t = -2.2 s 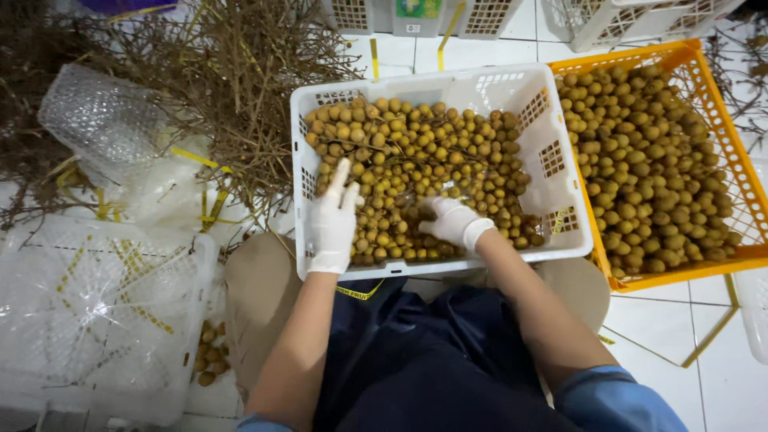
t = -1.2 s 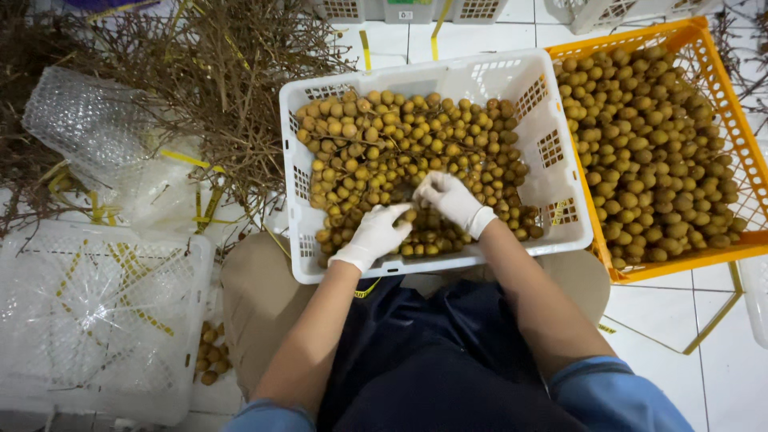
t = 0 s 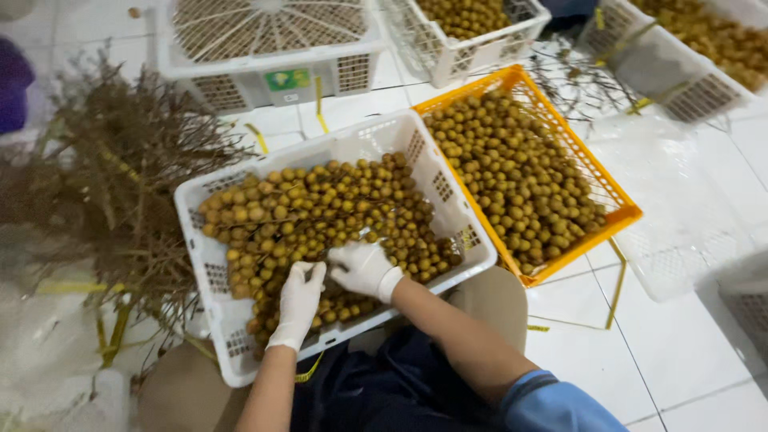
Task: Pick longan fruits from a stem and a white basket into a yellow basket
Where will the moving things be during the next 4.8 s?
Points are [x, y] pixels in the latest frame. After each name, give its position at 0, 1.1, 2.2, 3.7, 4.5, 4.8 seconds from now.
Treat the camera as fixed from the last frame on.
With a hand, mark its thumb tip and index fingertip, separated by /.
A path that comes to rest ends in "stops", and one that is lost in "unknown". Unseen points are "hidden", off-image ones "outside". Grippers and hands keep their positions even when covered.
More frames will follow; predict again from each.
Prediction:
left hand: [322, 266]/[318, 269] [317, 284]/[316, 268] [333, 282]/[315, 269] [297, 261]/[277, 240] [327, 284]/[311, 258] [312, 278]/[308, 273]
right hand: [333, 269]/[334, 266] [151, 86]/[154, 52] [421, 204]/[410, 189] unknown

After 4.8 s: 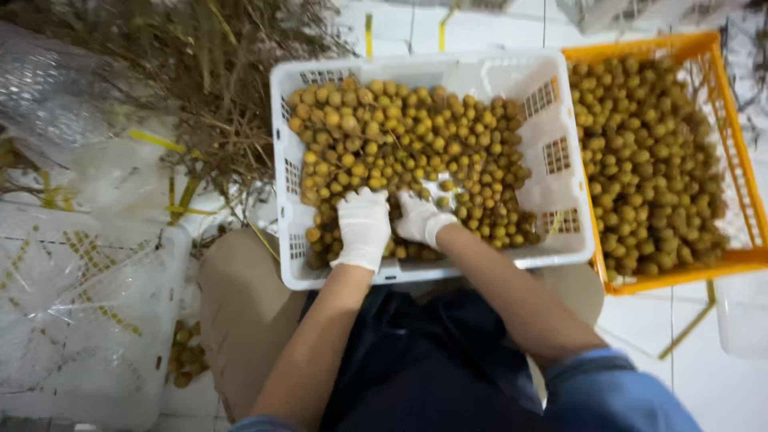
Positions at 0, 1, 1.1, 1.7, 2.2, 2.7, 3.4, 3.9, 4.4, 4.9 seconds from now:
handful of longans: hidden [456, 183] [458, 180] [652, 127] hidden hidden hidden hidden hidden hidden
left hand: [385, 209]/[381, 203] [385, 207]/[379, 201] [385, 209]/[380, 202] [389, 211]/[383, 201] [387, 202]/[381, 197] [359, 192]/[368, 184] [353, 172]/[361, 170] [404, 205]/[407, 186] [390, 197]/[400, 197] [409, 202]/[402, 202]
right hand: [393, 222]/[397, 203] [447, 150]/[441, 161] [459, 146]/[448, 157] [687, 92]/[665, 103] [672, 96]/[653, 96] [424, 221]/[427, 211] [404, 198]/[406, 192] [421, 207]/[420, 203] [416, 220]/[402, 209] [404, 222]/[405, 224]

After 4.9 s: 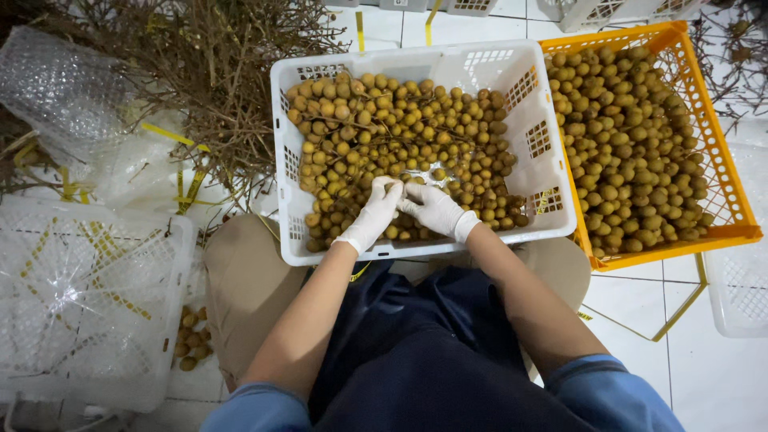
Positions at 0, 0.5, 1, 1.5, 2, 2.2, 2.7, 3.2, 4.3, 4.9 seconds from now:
handful of longans: hidden hidden hidden hidden hidden hidden hidden [403, 187] [398, 200] [406, 207]
left hand: [400, 181]/[395, 184] [397, 184]/[396, 190] [387, 184]/[388, 192] [405, 200]/[410, 208] [425, 203]/[411, 195] [415, 186]/[414, 191] [413, 185]/[405, 197] [408, 181]/[408, 179] [412, 185]/[410, 188] [434, 191]/[436, 180]
right hand: [397, 201]/[398, 203] [400, 204]/[395, 200] [402, 199]/[408, 200] [453, 148]/[449, 163] [424, 175]/[432, 174] [412, 184]/[421, 175] [402, 207]/[406, 186] [408, 203]/[414, 188] [463, 145]/[454, 147] [463, 152]/[461, 150]

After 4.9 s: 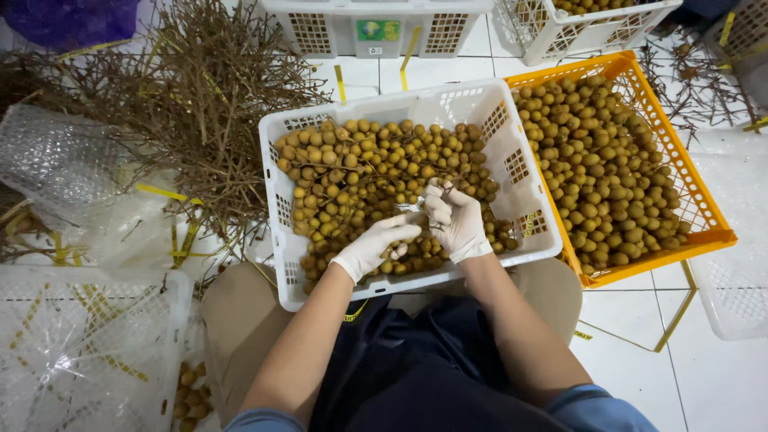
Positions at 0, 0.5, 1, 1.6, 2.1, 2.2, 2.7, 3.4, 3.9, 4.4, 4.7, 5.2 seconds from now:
handful of longans: [396, 246] [394, 235] [386, 227] [378, 231] [417, 213] [427, 208] [610, 114] hidden hidden hidden hidden hidden
thin brown longan stem: hidden hidden hidden hidden hidden hidden hidden hidden hidden [370, 215] [353, 226] [353, 227]
left hand: [421, 228]/[422, 217] [413, 223]/[407, 218] [395, 216]/[394, 212] [386, 219]/[382, 223] [430, 214]/[410, 192] [446, 223]/[437, 191] [366, 209]/[360, 191] [364, 226]/[365, 217] [399, 249]/[396, 235] [382, 212]/[382, 212] [379, 216]/[374, 217] [375, 211]/[380, 215]
right hand: [445, 188]/[443, 185] [395, 243]/[409, 222] [458, 175]/[464, 165] [297, 151]/[288, 106] [434, 206]/[426, 197] [459, 198]/[447, 189] [579, 111]/[609, 102] [433, 194]/[438, 197] [411, 243]/[427, 239] [395, 191]/[396, 184] [381, 215]/[384, 205] [405, 205]/[403, 201]

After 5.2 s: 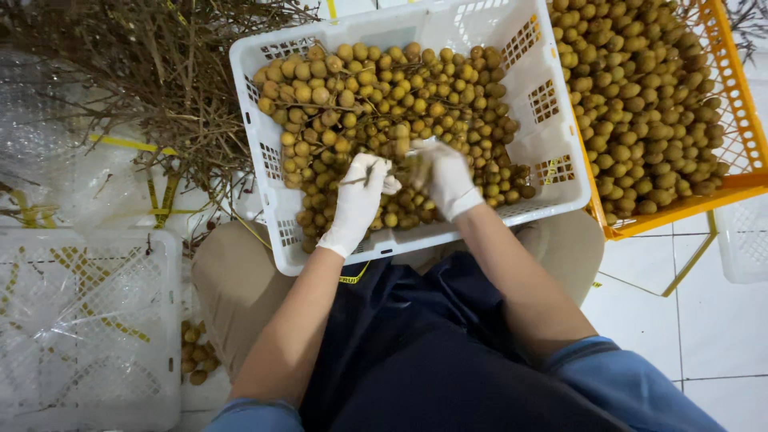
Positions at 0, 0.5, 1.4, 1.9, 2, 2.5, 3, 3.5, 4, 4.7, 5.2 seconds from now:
thin brown longan stem: [358, 180] [356, 180] [337, 179] [344, 189] [346, 187] [342, 183] [142, 119] hidden hidden hidden hidden
handful of longans: hidden hidden hidden hidden hidden hidden hidden hidden hidden [439, 189] [682, 113]
left hand: [382, 161]/[387, 165] [388, 167]/[394, 170] [368, 165]/[374, 171] [374, 170]/[381, 174] [371, 168]/[378, 170] [366, 161]/[368, 166] [164, 84]/[168, 87] [304, 158]/[289, 134] [351, 213]/[348, 187] [358, 209]/[351, 185] [359, 209]/[355, 180]
right hand: [415, 150]/[413, 145] [392, 153]/[399, 119] [408, 147]/[399, 154] [434, 132]/[435, 135] [426, 149]/[414, 150] [394, 192]/[400, 187] [589, 74]/[606, 82] [487, 146]/[495, 115] [376, 238]/[378, 179] [421, 163]/[412, 169] [684, 71]/[675, 76]

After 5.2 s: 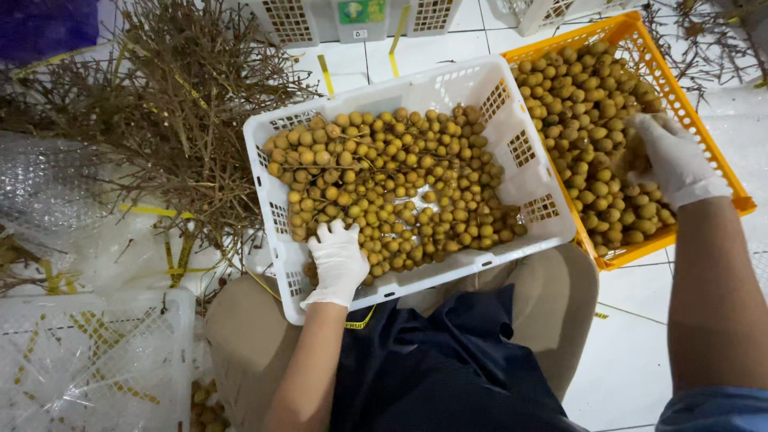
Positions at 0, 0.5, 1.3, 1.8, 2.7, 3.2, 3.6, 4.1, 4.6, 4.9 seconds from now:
handful of longans: hidden hidden hidden hidden hidden hidden hidden hidden [369, 267] [409, 227]
left hand: [360, 257]/[355, 230] [382, 236]/[390, 221] [350, 205]/[353, 210] [356, 205]/[353, 209] [374, 218]/[371, 218] [261, 187]/[257, 199] [293, 169]/[266, 148] [338, 250]/[338, 227] [333, 238]/[341, 227] [335, 242]/[341, 230]
right hand: [629, 119]/[623, 124] [414, 205]/[411, 197] [388, 268]/[378, 235] [400, 270]/[386, 268] [380, 237]/[375, 216] [552, 153]/[566, 133] [477, 195]/[474, 174] [356, 269]/[355, 226] [372, 276]/[362, 261] [394, 216]/[384, 211]

